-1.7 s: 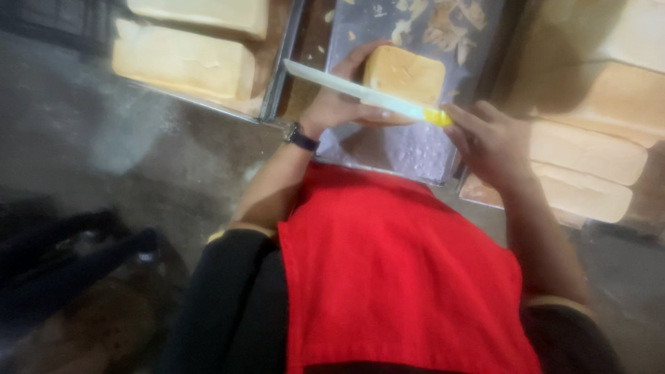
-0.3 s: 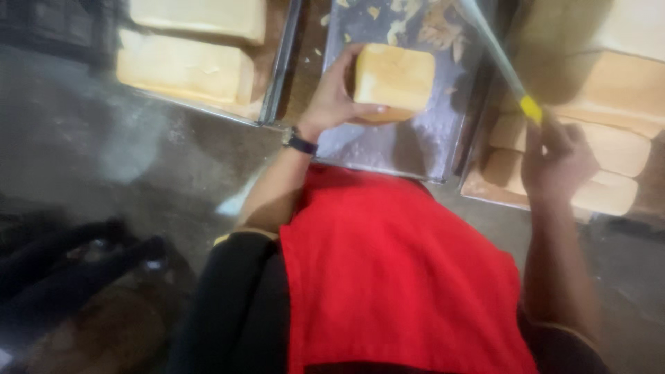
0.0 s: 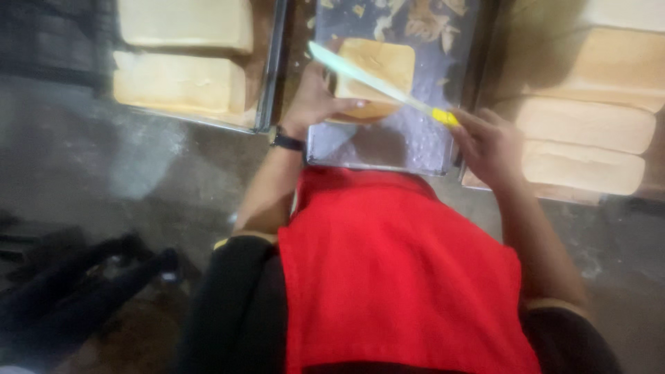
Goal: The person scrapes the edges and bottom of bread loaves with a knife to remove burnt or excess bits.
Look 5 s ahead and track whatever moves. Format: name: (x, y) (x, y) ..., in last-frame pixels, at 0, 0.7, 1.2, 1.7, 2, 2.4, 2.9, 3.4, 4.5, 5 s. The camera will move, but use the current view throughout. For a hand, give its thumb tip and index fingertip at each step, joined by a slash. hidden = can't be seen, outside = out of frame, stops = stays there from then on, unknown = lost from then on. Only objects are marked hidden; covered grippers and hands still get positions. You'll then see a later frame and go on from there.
long knife with yellow and green handle: (400, 96) (454, 53) (466, 34) (466, 0) outside (400, 35) (370, 85) (464, 41) (405, 90) (426, 81)
rectangular bread loaf: (374, 77) (354, 57) (397, 96) (402, 67) (373, 62) (373, 65) (379, 66) (368, 69) stops
left hand: (363, 103)/(348, 53) (334, 77)/(312, 22) (396, 133)/(383, 59) (374, 88)/(368, 58) (390, 90)/(344, 39) (369, 97)/(349, 27) (368, 101)/(357, 35) (360, 98)/(345, 32) (361, 103)/(350, 34) (362, 101)/(352, 33)
right hand: (455, 129)/(457, 111) (457, 101)/(445, 103) (438, 67)/(437, 58) (435, 58)/(444, 35) (406, 79)/(411, 57) (458, 84)/(457, 58) (431, 105)/(431, 81) (511, 93)/(514, 74) (461, 108)/(460, 87) (488, 107)/(490, 87)

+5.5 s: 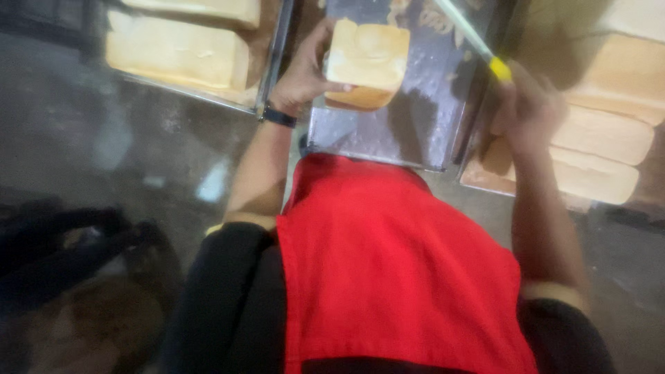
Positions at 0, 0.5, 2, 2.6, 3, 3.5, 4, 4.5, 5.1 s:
long knife with yellow and green handle: (475, 39) (411, 47) (446, 59) (425, 97) (471, 44) (431, 24) (436, 25) (451, 32) (438, 22)
rectangular bread loaf: (367, 60) (362, 62) (362, 49) (376, 65) (366, 73) (378, 82) (380, 83) (383, 82) (386, 80)
left hand: (354, 94)/(349, 28) (354, 91)/(349, 27) (345, 24)/outside (316, 32)/(362, 19) (320, 29)/(362, 14) (322, 32)/(370, 21) (320, 33)/(372, 22) (321, 32)/(376, 25) (322, 34)/(376, 26)
right hand: (507, 87)/(511, 68) (472, 87)/(477, 70) (440, 105)/(449, 94) (409, 112)/(407, 84) (471, 80)/(471, 60) (475, 64)/(489, 38) (486, 63)/(501, 36) (495, 65)/(514, 35) (485, 53)/(507, 23)

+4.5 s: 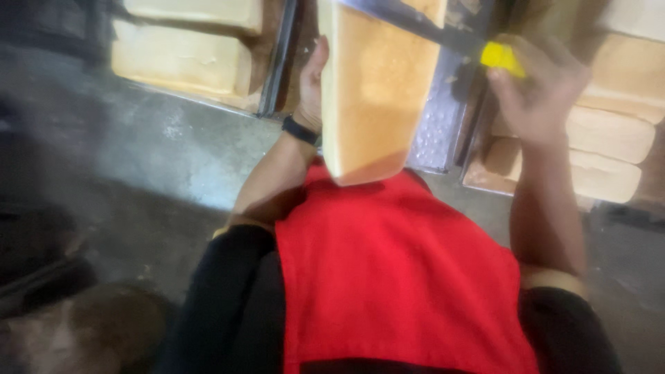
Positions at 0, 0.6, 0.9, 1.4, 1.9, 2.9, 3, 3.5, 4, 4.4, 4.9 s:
long knife with yellow and green handle: (442, 35) (425, 27) (447, 34) (444, 20) (445, 94) (399, 83) stops
rectangular bread loaf: (379, 85) (381, 83) (377, 81) (369, 82) (372, 80) (378, 78) (391, 77) (436, 75) (473, 86) (569, 141) (559, 166)
left hand: (318, 37)/(371, 30) (319, 39)/(371, 31) (318, 40)/(370, 35) (318, 44)/(369, 39) (323, 33)/(363, 25) (353, 29)/(357, 13) (375, 39)/(365, 9) (365, 45)/(369, 19) (394, 98)/(407, 73) (442, 158)/(468, 123) (462, 166)/(493, 114)
right hand: (487, 68)/(506, 39) (478, 56)/(499, 27) (479, 60)/(496, 36) (467, 56)/(478, 31) (447, 107)/(443, 111) (422, 109)/(424, 106) (445, 82)/(431, 68) (485, 69)/(444, 46) (512, 80)/(489, 59) (577, 160)/(563, 122) (631, 209)/(631, 171)

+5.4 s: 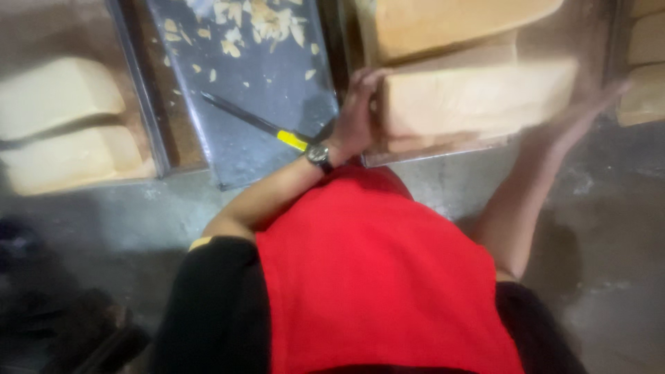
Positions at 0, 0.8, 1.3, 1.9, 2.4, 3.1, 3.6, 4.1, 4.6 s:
long knife with yellow and green handle: (265, 126) (265, 126) (268, 117) (275, 91) (335, 108) (320, 124) (325, 68) (345, 170) (449, 112)
rectangular bread loaf: (478, 101) (439, 95) stops
left hand: (401, 128)/(383, 71) (380, 114)/(366, 75) (283, 114)/(262, 84) (228, 113)/(206, 98) (320, 75)/(303, 45) (310, 84)/(294, 56) (276, 101)/(254, 79) (255, 100)/(229, 80) (242, 112)/(221, 94)
right hand: (614, 96)/(615, 74) (527, 76)/(566, 56) (348, 153)/(338, 142) (356, 126)/(363, 112) (480, 126)/(483, 117) (457, 115)/(454, 105) (463, 92)/(463, 89) (442, 176)/(440, 164) (507, 153)/(507, 145)

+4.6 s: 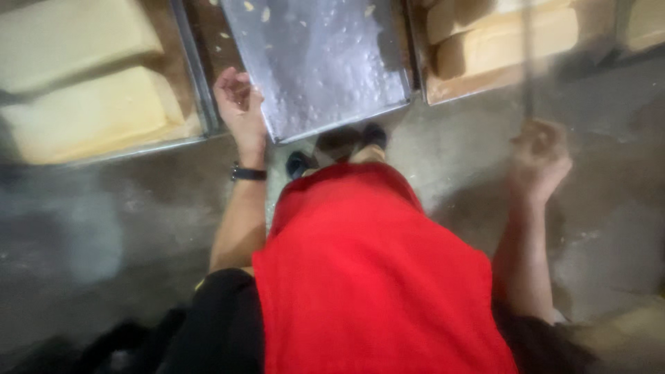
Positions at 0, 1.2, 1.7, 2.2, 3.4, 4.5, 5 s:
long knife with yellow and green handle: (528, 78) (284, 60) (312, 101) (317, 45) (297, 34) (269, 107) (280, 92)
rectangular bread loaf: (73, 39) hidden hidden outside (242, 99) (238, 85) (237, 82)
left hand: (256, 92)/(233, 73) (135, 95)/(111, 80) unknown
right hand: (530, 130)/(529, 122) (329, 98)/(328, 85) (341, 105)/(342, 96) (344, 83)/(342, 71) (325, 65)/(323, 57) (329, 114)/(333, 109) (349, 99)/(354, 99)

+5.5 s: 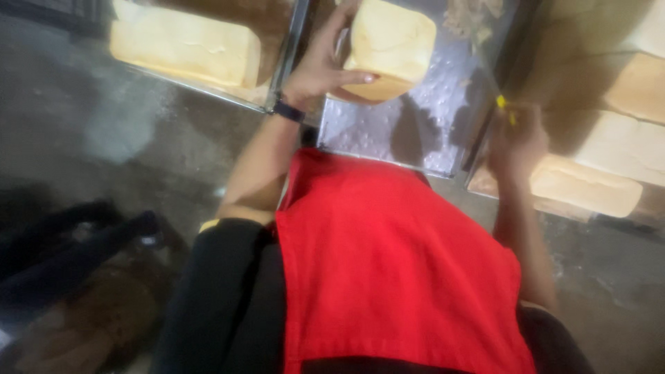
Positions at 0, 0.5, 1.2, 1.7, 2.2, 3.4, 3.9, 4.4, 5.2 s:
long knife with yellow and green handle: (490, 81) (435, 57) (479, 75) (424, 80) (409, 87) (403, 73) (405, 64) (473, 44) (509, 26)
rectangular bread loaf: (389, 48) (403, 45) (401, 44) (427, 52) (417, 65) (423, 67) (419, 60) (412, 59) (429, 34)
left hand: (375, 83)/(366, 3) (406, 59)/outside (399, 49)/outside (404, 79)/(405, 25) (407, 88)/(424, 20) (405, 97)/(417, 32) (399, 93)/(405, 17) (398, 86)/(399, 11) (427, 67)/outside
right hand: (504, 113)/(512, 111) (454, 98)/(462, 91) (488, 116)/(497, 114) (479, 110)/(488, 108) (459, 107)/(473, 103) (451, 105)/(460, 97) (457, 99)/(468, 93) (489, 85)/(498, 81) (465, 41)/(480, 25)

